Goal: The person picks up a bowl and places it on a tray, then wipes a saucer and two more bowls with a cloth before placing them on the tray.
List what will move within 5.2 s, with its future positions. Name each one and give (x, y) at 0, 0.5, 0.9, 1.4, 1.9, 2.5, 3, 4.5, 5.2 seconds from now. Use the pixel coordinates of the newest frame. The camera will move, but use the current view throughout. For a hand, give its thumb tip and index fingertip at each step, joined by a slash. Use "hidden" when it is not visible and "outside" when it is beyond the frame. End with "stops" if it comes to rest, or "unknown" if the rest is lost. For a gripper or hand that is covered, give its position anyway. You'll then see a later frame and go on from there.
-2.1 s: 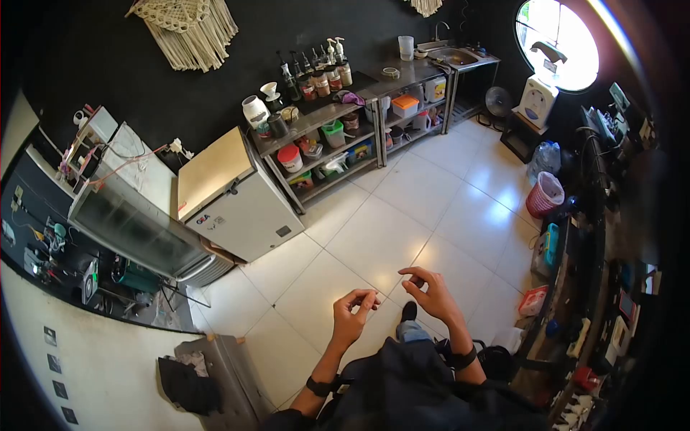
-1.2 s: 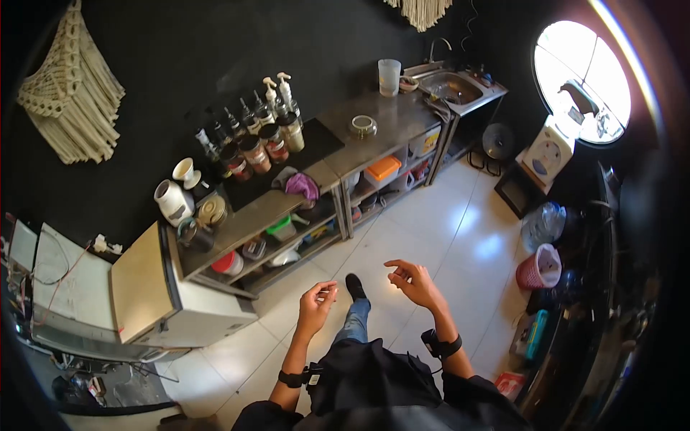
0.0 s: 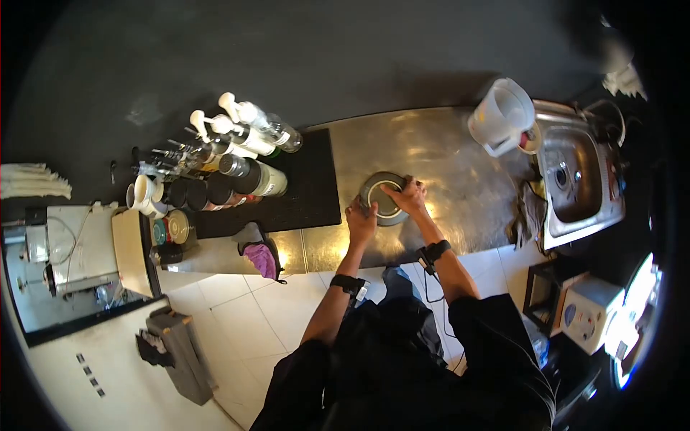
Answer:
gray ceramic bowl: (385, 198) (385, 220) (311, 296) (234, 419) (210, 421) outside outside outside outside
left hand: (378, 204)/(360, 194) (378, 214)/(366, 207) (290, 303)/(295, 287) (232, 423)/(235, 414) (211, 426)/(215, 421) outside outside outside outside
right hand: (384, 187)/(408, 176) (394, 209)/(397, 197) (320, 279)/(322, 260) (226, 410)/(226, 404) (203, 416)/(204, 411) outside outside outside outside

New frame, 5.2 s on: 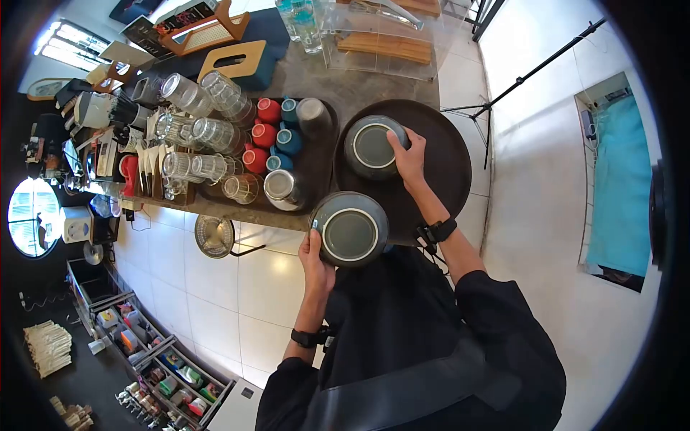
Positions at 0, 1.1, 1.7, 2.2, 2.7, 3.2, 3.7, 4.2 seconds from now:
gray ceramic bowl: (375, 147) (369, 132) hidden hidden hidden hidden hidden hidden
gray ceramic bowl: (350, 231) (354, 174) (366, 143) (359, 148) (340, 138) (340, 138) hidden hidden
gray ceramic bowl: hidden (354, 206) (352, 224) (354, 228) (366, 206) (377, 163) (384, 143) (379, 143)
left hand: (312, 231)/(326, 221) (326, 188)/(343, 182) (319, 217)/(332, 211) (321, 219)/(333, 214) (333, 197)/(348, 193) (325, 193)/(341, 184) (320, 209)/(334, 202) (323, 201)/(337, 194)
right hand: (391, 134)/(402, 127) (401, 158)/(399, 156) (403, 126)/(406, 127) (393, 132)/(408, 125) (379, 190)/(385, 172) (396, 144)/(396, 139) (402, 127)/(408, 123) (398, 131)/(410, 125)

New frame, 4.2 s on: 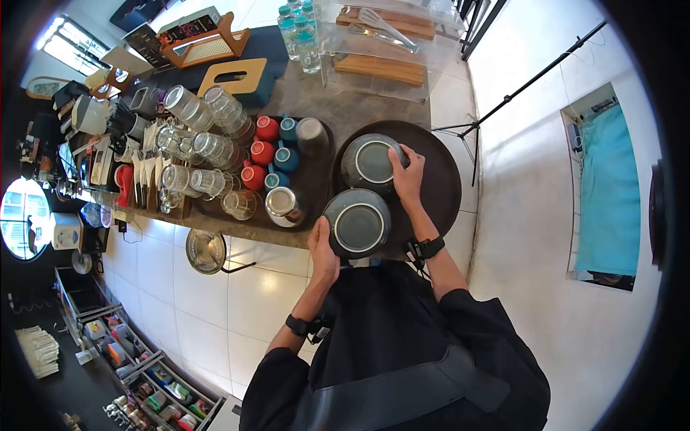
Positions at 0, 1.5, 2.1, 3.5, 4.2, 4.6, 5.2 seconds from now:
gray ceramic bowl: (358, 224) (392, 161) (393, 163) (266, 349) hidden hidden hidden
left hand: (322, 218)/(335, 211) (356, 157)/(340, 153) (370, 157)/(348, 148) (203, 408)/(206, 403) (179, 419)/(180, 417) (171, 423)/(172, 422) (146, 422)/(148, 422)
right hand: (392, 151)/(403, 145) (376, 142)/(387, 134) (381, 153)/(388, 131) (198, 347)/(204, 348) (143, 388)/(144, 387) (151, 398)/(152, 398) (149, 338)/(151, 336)

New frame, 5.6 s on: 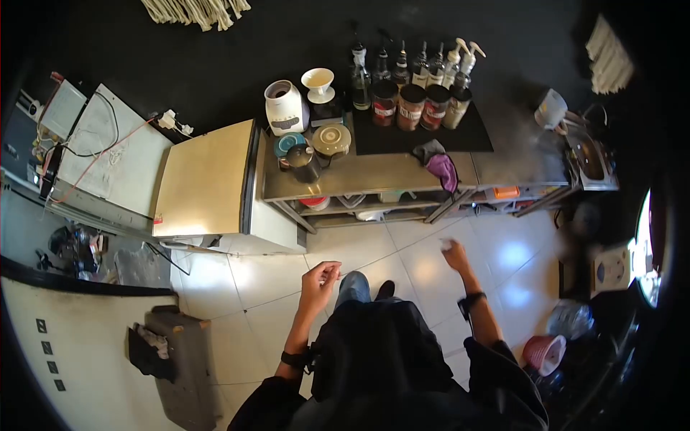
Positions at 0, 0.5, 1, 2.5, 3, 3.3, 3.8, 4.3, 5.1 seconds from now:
beige ceramic saucer: (331, 139) (331, 139) (325, 140) (419, 122) (433, 109) (433, 98) (442, 96) (444, 95) (446, 92)
purple and gray cloth: (438, 166) (438, 166) hidden (453, 109) (432, 105) (436, 121) (441, 94) (450, 86) (455, 90)
left hand: (339, 269)/(340, 264) (339, 169)/(341, 170) (328, 155)/(330, 156) (404, 115)/(402, 115) (417, 98)/(425, 107) (416, 90)/(422, 94) (425, 88)/(430, 92) (429, 88)/(425, 88) (437, 83)/(424, 85)
right hand: (443, 249)/(446, 239) (347, 145)/(337, 119) (336, 154)/(312, 128) (461, 101)/(458, 94) (454, 101)/(451, 92) (459, 121)/(453, 105) (472, 106)/(464, 90) (471, 91)/(470, 66) (468, 88)/(463, 84)

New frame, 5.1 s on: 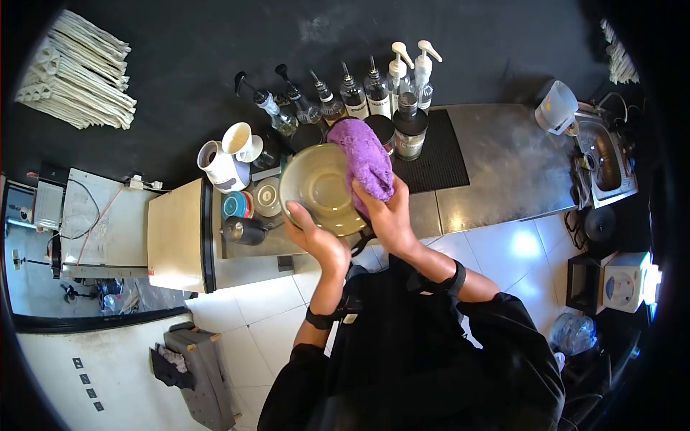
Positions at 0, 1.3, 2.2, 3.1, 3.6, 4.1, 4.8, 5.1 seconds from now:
beige ceramic saucer: (328, 190) (284, 180) (292, 162) (265, 195) (255, 189) (400, 175) (500, 166) (498, 163)
purple and gray cloth: (363, 158) (319, 157) (313, 187) (251, 189) (275, 192) (380, 214) (423, 208) (421, 215)
left hand: (292, 201)/(293, 186) (247, 191)/(260, 180) (248, 167)/(276, 154) (254, 182)/(279, 167) (241, 188)/(265, 172) (379, 164)/(379, 167) (422, 191)/(420, 191) (423, 202)/(420, 202)
right hand: (354, 183)/(355, 170) (307, 187)/(308, 178) (280, 206)/(288, 199) (236, 218)/(245, 187) (273, 221)/(279, 197) (464, 148)/(420, 155) (512, 174)/(509, 164) (511, 171)/(507, 158)

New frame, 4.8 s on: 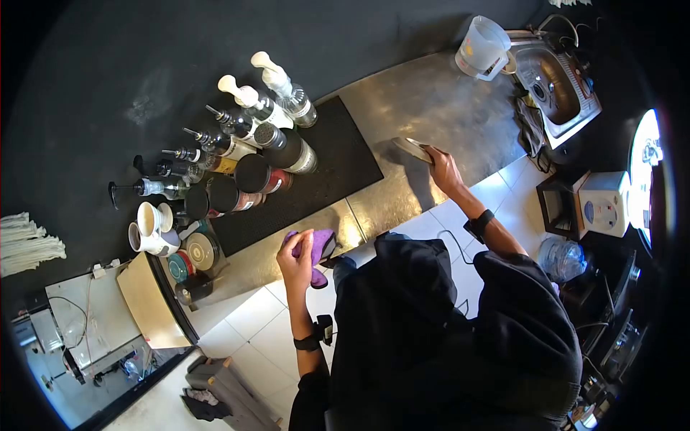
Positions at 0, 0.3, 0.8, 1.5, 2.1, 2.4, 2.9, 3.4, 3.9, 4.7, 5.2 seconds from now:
beige ceramic saucer: (201, 251) (201, 251) (201, 251) (201, 251) (201, 251) (200, 254) (206, 263) (241, 293) (321, 230) (294, 241) (318, 218)
purple and gray cloth: (317, 251) (317, 259) (323, 266) (273, 297) (256, 340) (251, 337) (214, 330) (205, 286) (303, 258) (339, 301) (239, 258)
left hand: (310, 235)/(311, 232) (314, 246)/(314, 242) (320, 254)/(319, 249) (263, 296)/(257, 288) (247, 337)/(254, 339) (244, 334)/(250, 334) (211, 342)/(215, 332) (229, 316)/(224, 300) (335, 312)/(325, 289) (275, 287)/(277, 261) (285, 271)/(283, 251)
right hand: (430, 158)/(423, 148) (430, 149)/(423, 136) (434, 146)/(419, 128) (313, 232)/(309, 228) (205, 277)/(188, 244) (207, 273)/(185, 244) (196, 287)/(192, 248) (228, 332)/(224, 281) (359, 274)/(270, 214) (304, 291)/(296, 160) (345, 233)/(320, 177)

